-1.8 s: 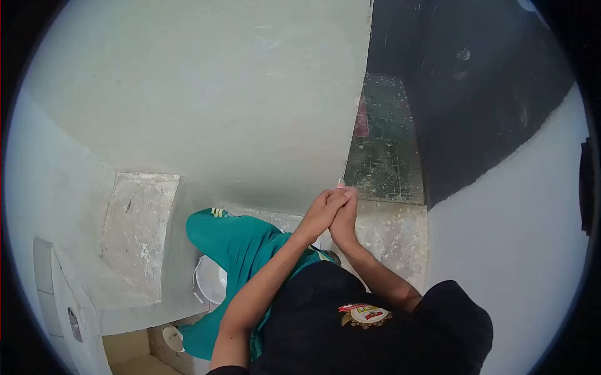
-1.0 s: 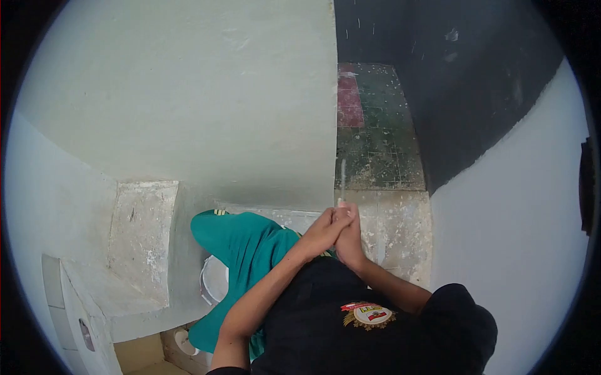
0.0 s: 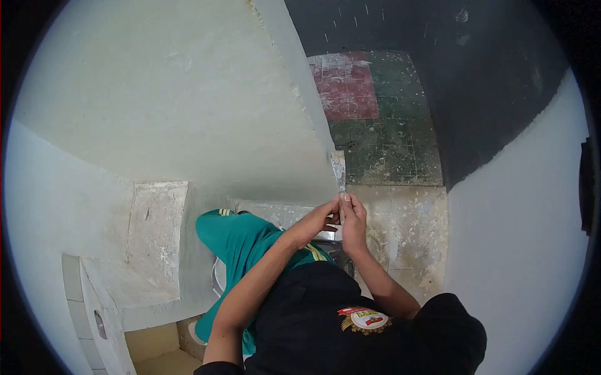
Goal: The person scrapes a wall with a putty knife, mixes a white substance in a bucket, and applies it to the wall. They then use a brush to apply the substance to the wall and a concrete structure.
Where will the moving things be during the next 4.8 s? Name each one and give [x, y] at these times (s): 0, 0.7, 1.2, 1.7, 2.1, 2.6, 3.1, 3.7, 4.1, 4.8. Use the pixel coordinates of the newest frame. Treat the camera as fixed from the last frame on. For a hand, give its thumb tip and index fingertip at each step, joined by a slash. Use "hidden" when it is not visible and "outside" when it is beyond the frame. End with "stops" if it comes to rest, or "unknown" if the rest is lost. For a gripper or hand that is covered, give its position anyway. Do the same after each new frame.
metal putty knife with wooden handle: [342, 186] [340, 168] [383, 155] [368, 176] [384, 167] [342, 171] [356, 182] [341, 184] [256, 196] [206, 275]
left hand: [335, 199]/[345, 206] [346, 208]/[350, 217] [338, 207]/[345, 215] [336, 210]/[343, 216] [328, 215]/[333, 223] [329, 215]/[334, 222] [329, 215]/[334, 222] [326, 223]/[325, 227] [258, 220]/[266, 221] [214, 295]/[220, 297]
right hand: [345, 198]/[337, 199] [349, 172]/[343, 174] [383, 167]/[376, 166] [368, 186]/[365, 189] [379, 175]/[376, 176] [345, 182]/[343, 188] [354, 190]/[348, 197] [339, 201]/[338, 196] [263, 214]/[260, 207] [208, 276]/[211, 279]

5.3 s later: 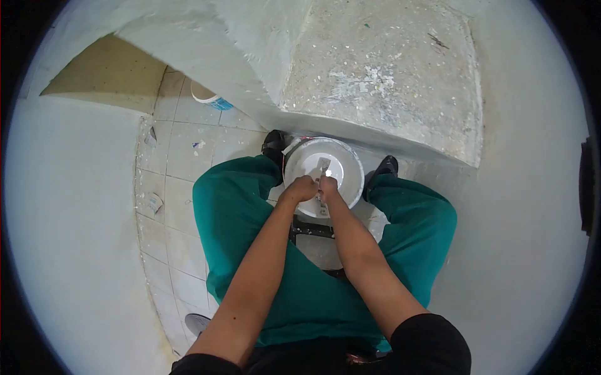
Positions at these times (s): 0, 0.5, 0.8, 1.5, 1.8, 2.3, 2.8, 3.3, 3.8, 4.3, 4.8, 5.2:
metal putty knife with wooden handle: [323, 172] [324, 166] [325, 168] [327, 170] [329, 171] [351, 159] [348, 168] [347, 163] [364, 170] [325, 185] [323, 169] [324, 168]
left hand: [317, 184]/[309, 185] [318, 183]/[313, 187] [319, 184]/[314, 187] [324, 181]/[317, 185] [318, 183]/[313, 189] [340, 178]/[333, 185] [319, 166]/[315, 178] [312, 174]/[309, 174] [321, 170]/[316, 177] [301, 178]/[297, 179] [318, 182]/[310, 185] [321, 179]/[311, 182]
right hand: [322, 173]/[317, 177] [321, 167]/[316, 171] [323, 168]/[317, 173] [325, 173]/[321, 176] [326, 178]/[323, 178] [350, 168]/[343, 172] [346, 180]/[340, 179] [345, 171]/[338, 172] [361, 182]/[355, 177] [325, 192]/[322, 195] [321, 171]/[317, 174] [323, 170]/[319, 172]

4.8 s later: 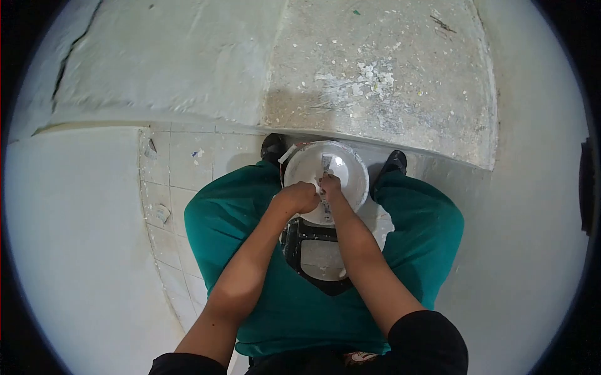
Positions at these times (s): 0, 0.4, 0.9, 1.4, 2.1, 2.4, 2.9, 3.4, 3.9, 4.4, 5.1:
metal putty knife with wooden handle: [326, 171] [327, 169] [328, 172] [328, 172] [330, 191] [353, 194] [429, 7] outside outside outside outside
left hand: [315, 197]/[308, 199] [318, 193]/[308, 196] [319, 192]/[309, 195] [318, 189]/[309, 191] [298, 202]/[296, 206] [318, 210]/[313, 218] [424, 19]/[430, 46] outside outside outside outside
right hand: [323, 173]/[319, 177] [326, 172]/[321, 174] [325, 174]/[323, 178] [327, 177]/[325, 178] [332, 200]/[327, 200] [355, 209]/[347, 206] [436, 18]/[420, 23] outside outside outside outside

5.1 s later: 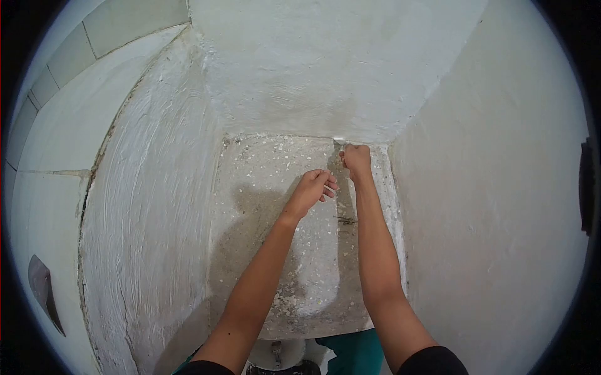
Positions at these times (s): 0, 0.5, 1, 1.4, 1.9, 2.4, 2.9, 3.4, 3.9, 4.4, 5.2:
metal putty knife with wooden handle: [343, 148] [339, 149] [338, 136] [337, 150] [340, 141] [337, 148] [331, 145] [342, 150] [319, 322] [276, 363] [276, 326]
left hand: [327, 172]/[333, 182] [327, 172]/[333, 182] [325, 168]/[331, 178] [324, 169]/[331, 179] [322, 169]/[330, 179] [319, 170]/[326, 180] [315, 170]/[322, 181] [314, 181]/[322, 191] [300, 348]/[309, 355] outside/[259, 374] [269, 365]/[266, 364]
right hand: [347, 146]/[343, 153] [343, 151]/[339, 157] [344, 135]/[339, 143] [339, 149]/[336, 157] [345, 144]/[341, 154] [342, 151]/[336, 159] [334, 147]/[335, 152] [341, 148]/[338, 157] [321, 335]/[314, 329] [280, 368]/[278, 369] [275, 328]/[273, 331]

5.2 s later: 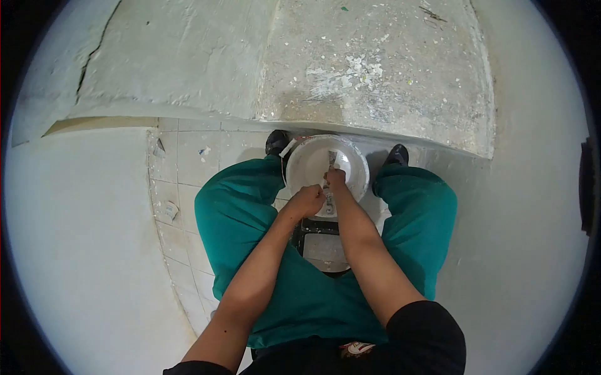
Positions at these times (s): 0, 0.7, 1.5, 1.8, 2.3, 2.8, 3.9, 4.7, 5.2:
metal putty knife with wooden handle: [332, 165] [332, 166] [368, 163] outside outside outside outside outside outside
left hand: [324, 194]/[319, 196] [322, 190]/[317, 193] [333, 200]/[329, 207] [406, 5]/[409, 26] outside outside outside outside outside
right hand: [330, 167]/[327, 172] [329, 169]/[328, 171] [373, 175]/[362, 176] [429, 8]/[414, 15] outside outside outside stops

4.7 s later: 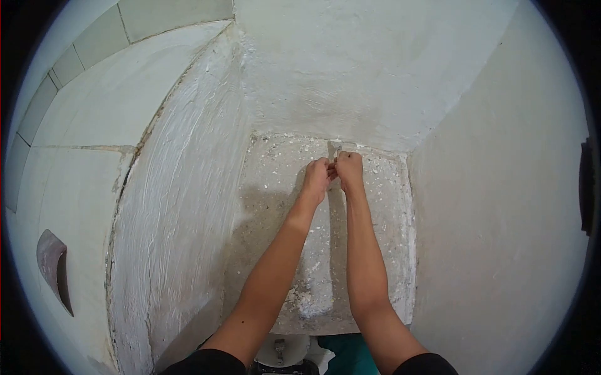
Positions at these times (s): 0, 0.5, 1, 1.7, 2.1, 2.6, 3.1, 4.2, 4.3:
metal putty knife with wooden handle: [338, 153] [335, 150] [332, 147] [328, 150] [326, 146] [326, 148] [353, 168] [258, 357] [254, 356]
left hand: [326, 158]/[333, 161] [323, 156]/[330, 159] [320, 153]/[328, 155] [318, 156]/[326, 158] [317, 153]/[327, 156] [317, 155]/[326, 158] [334, 173]/[343, 183] [256, 368]/[256, 365] [253, 367]/[256, 366]
right hand: [341, 153]/[335, 160] [339, 152]/[333, 159] [336, 144]/[330, 151] [331, 152]/[326, 158] [331, 148]/[324, 156] [331, 151]/[324, 158] [355, 177]/[344, 182] [285, 360]/[289, 361] [283, 359]/[286, 358]

